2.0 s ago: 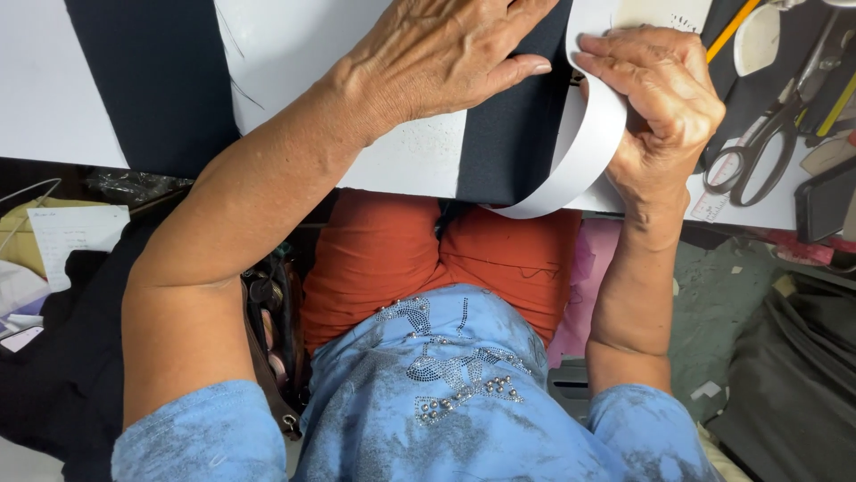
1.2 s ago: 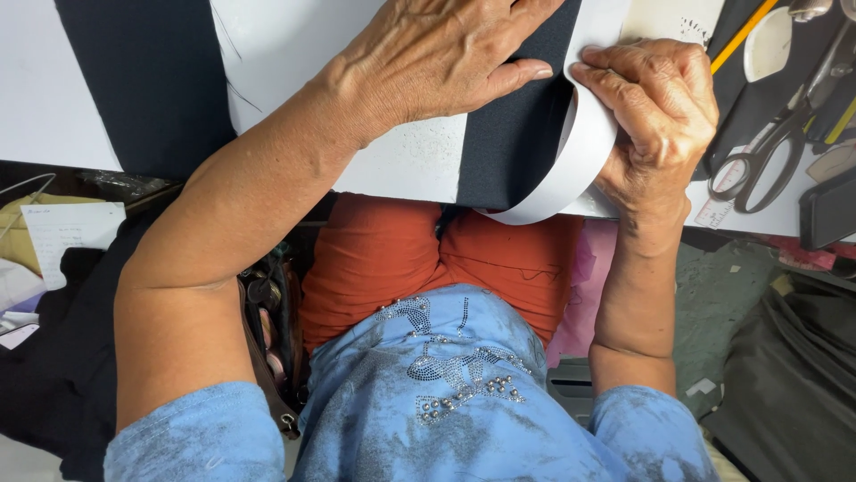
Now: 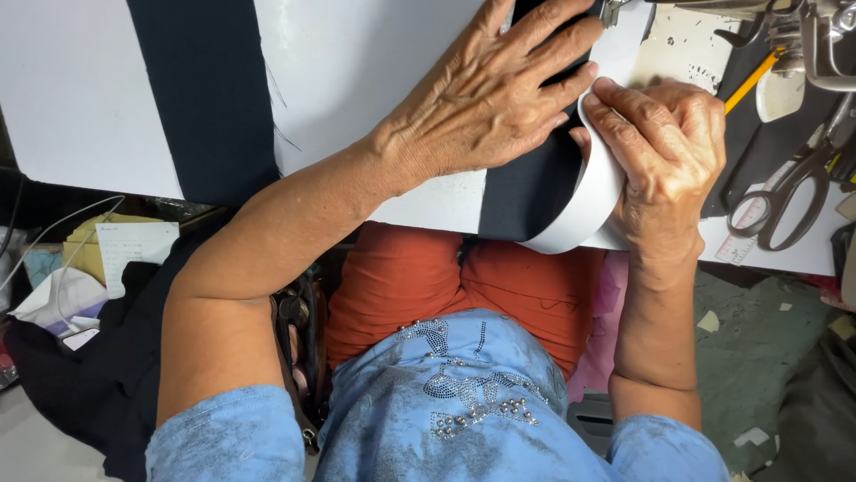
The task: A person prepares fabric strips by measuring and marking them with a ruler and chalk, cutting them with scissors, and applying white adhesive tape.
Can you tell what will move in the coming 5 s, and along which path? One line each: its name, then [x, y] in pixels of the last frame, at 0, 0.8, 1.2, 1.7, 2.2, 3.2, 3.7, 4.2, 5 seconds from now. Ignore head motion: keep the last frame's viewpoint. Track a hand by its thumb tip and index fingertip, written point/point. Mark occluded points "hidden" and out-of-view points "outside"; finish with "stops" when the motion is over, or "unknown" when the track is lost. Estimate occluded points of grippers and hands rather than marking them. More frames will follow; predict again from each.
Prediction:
white tape strip: [601, 147] [608, 151] [603, 150] [602, 151] [599, 150] [601, 158] [604, 138] [630, 149] [604, 148]
left hand: [572, 102]/[590, 62] [556, 125]/[580, 40] [558, 130]/[581, 41] [553, 129]/[580, 41] [557, 132]/[580, 41] [573, 146]/[580, 96] [565, 100]/[595, 39] [558, 132]/[583, 26] [556, 141]/[580, 29]
right hand: [574, 122]/[588, 95] [597, 126]/[593, 107] [586, 133]/[586, 110] [589, 134]/[584, 111] [587, 136]/[583, 110] [577, 138]/[583, 118] [585, 94]/[597, 63] [611, 110]/[614, 103] [592, 129]/[589, 110]

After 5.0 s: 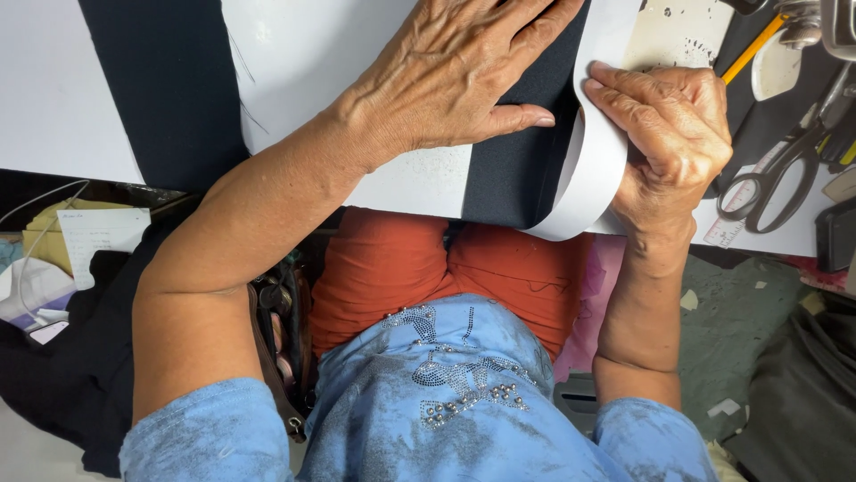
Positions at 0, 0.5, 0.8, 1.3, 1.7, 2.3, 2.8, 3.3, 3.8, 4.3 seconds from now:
white tape strip: [602, 127] [597, 126] [589, 127] [595, 145] [592, 155] [609, 127] [603, 125] [622, 128] [617, 135] [607, 135]
dark fabric strip with folded edge: [515, 150] [516, 149] [516, 152] [557, 33] [562, 20] [566, 21] [567, 14] [537, 138] [530, 146] [525, 148]
left hand: [549, 120]/outside [550, 120]/outside [551, 127]/[588, 11] [566, 139]/[582, 80] [560, 141]/[578, 83] [574, 106]/[597, 29] [573, 104]/[603, 21] [563, 111]/outside [560, 119]/[577, 0] [559, 122]/[580, 4]
right hand: [589, 106]/[586, 85] [589, 108]/[584, 87] [577, 120]/[581, 88] [579, 136]/[588, 109] [580, 139]/[589, 114] [612, 96]/[613, 53] [609, 105]/[600, 78] [600, 94]/[614, 84] [590, 96]/[597, 86] [599, 104]/[590, 85]

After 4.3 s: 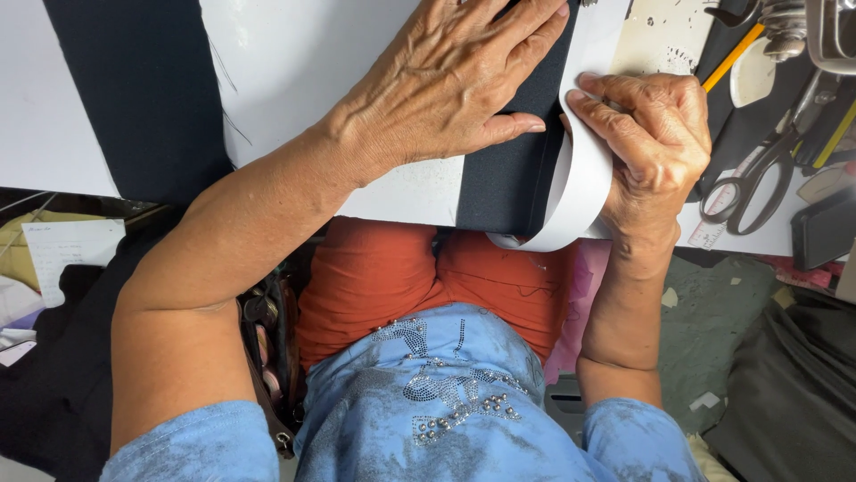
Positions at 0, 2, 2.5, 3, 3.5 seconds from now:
white tape strip: [588, 141] [584, 115] [588, 122] [585, 114] [585, 114]
dark fabric strip with folded edge: [508, 154] [534, 74] stops
dark fabric strip with frayed edge: [140, 87] hidden [544, 238] stops
right hand: [580, 110]/[570, 92] [595, 98]/[584, 48] [694, 153]/[678, 141] [830, 219]/outside [846, 186]/outside

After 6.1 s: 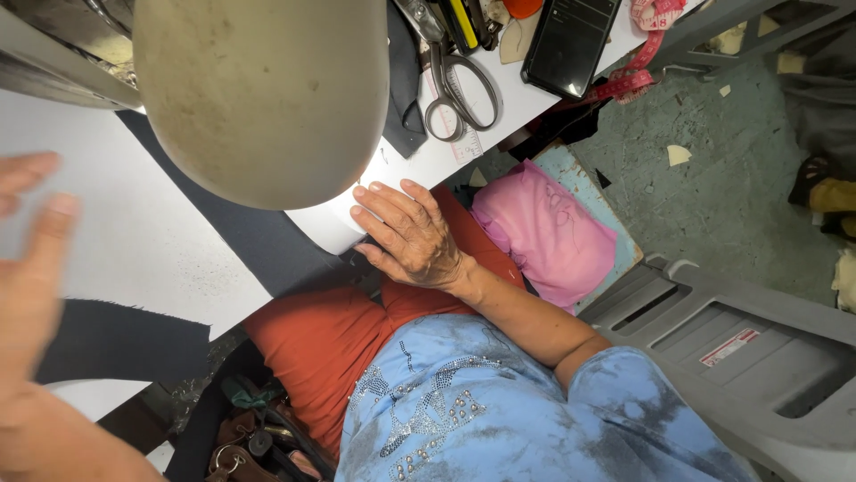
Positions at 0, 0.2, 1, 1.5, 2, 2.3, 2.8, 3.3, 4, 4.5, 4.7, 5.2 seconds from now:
white tape strip: [328, 225] [328, 226] [320, 235] [295, 243] [303, 220] [286, 236] [285, 240] [287, 240] [284, 252] [285, 242] [288, 233] [272, 198]
dark fabric strip with folded edge: [247, 230] [247, 230] [214, 188] [200, 229] [248, 224] [263, 227] [272, 229] [273, 227] [229, 187] [212, 172] [214, 163] [251, 194]
left hand: [66, 203]/[56, 161] [221, 234]/[170, 181] [305, 246]/[292, 229] [307, 304]/[321, 282] [276, 235]/[188, 194] [294, 240]/[221, 191] [297, 244]/[231, 196] [299, 246]/[235, 196] [327, 244]/[271, 202] [299, 233]/[271, 189] [299, 221]/[269, 176] [277, 195]/[247, 143]
right hand: [357, 243]/[354, 211] [359, 242]/[355, 210] [363, 282]/[351, 253] [288, 211]/[266, 201] [260, 216]/[256, 203] [262, 225]/[255, 215] [259, 229]/[261, 215] [264, 225]/[262, 215] [273, 247]/[271, 227] [269, 234]/[269, 219] [262, 220]/[264, 209] [237, 190]/[234, 178]

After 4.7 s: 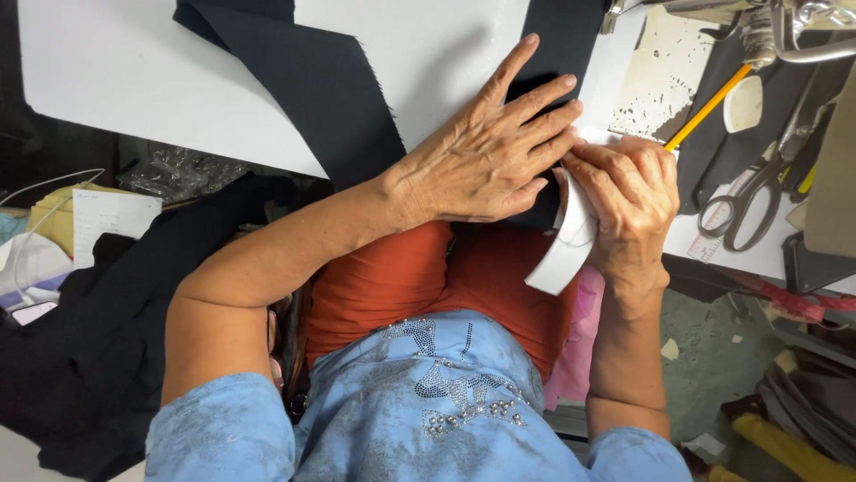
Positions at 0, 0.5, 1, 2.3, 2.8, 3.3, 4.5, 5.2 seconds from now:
white tape strip: [579, 194] [590, 155] [581, 142] [579, 164] [574, 183] [575, 169] [569, 169] [566, 172]
dark fabric strip with folded edge: [551, 74] [533, 121] [517, 172] [523, 150] [523, 150] [523, 150] [522, 161] [522, 165]
left hand: [553, 181]/[575, 127] [552, 143]/[587, 86] [554, 93]/[573, 89] [525, 254]/[511, 307] [584, 175]/[561, 160] [586, 365]/[578, 382] [512, 193]/[537, 127] [513, 194]/[535, 133]
right hand: [564, 162]/[568, 154] [571, 121]/[579, 109] [569, 115]/[581, 87] [565, 132]/[582, 98] [570, 133]/[582, 97] [552, 138]/[584, 105] [568, 175]/[561, 153] [559, 178]/[559, 154]

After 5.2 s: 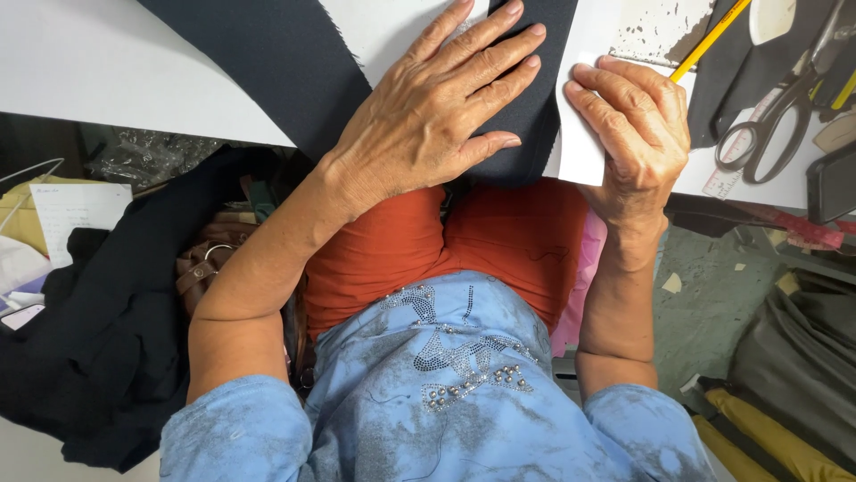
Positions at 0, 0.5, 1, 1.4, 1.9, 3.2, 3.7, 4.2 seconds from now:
white tape strip: [578, 107] [572, 103] [592, 67] [598, 47] [616, 11] [606, 5] [600, 13] [597, 10]
dark fabric strip with folded edge: [524, 104] [525, 90] [543, 9] outside outside hidden hidden [532, 50]
left hand: [514, 139]/[537, 63] [514, 138]/[539, 64] [546, 163]/[567, 79] [559, 168]/[570, 74] [571, 147]/[583, 23] unknown
right hand: [570, 115]/[567, 86] [572, 117]/[566, 90] [569, 121]/[569, 100] [562, 112]/[574, 93] [589, 83]/[594, 48] [596, 41]/[599, 29] [580, 55]/[590, 55] [581, 52]/[586, 55]

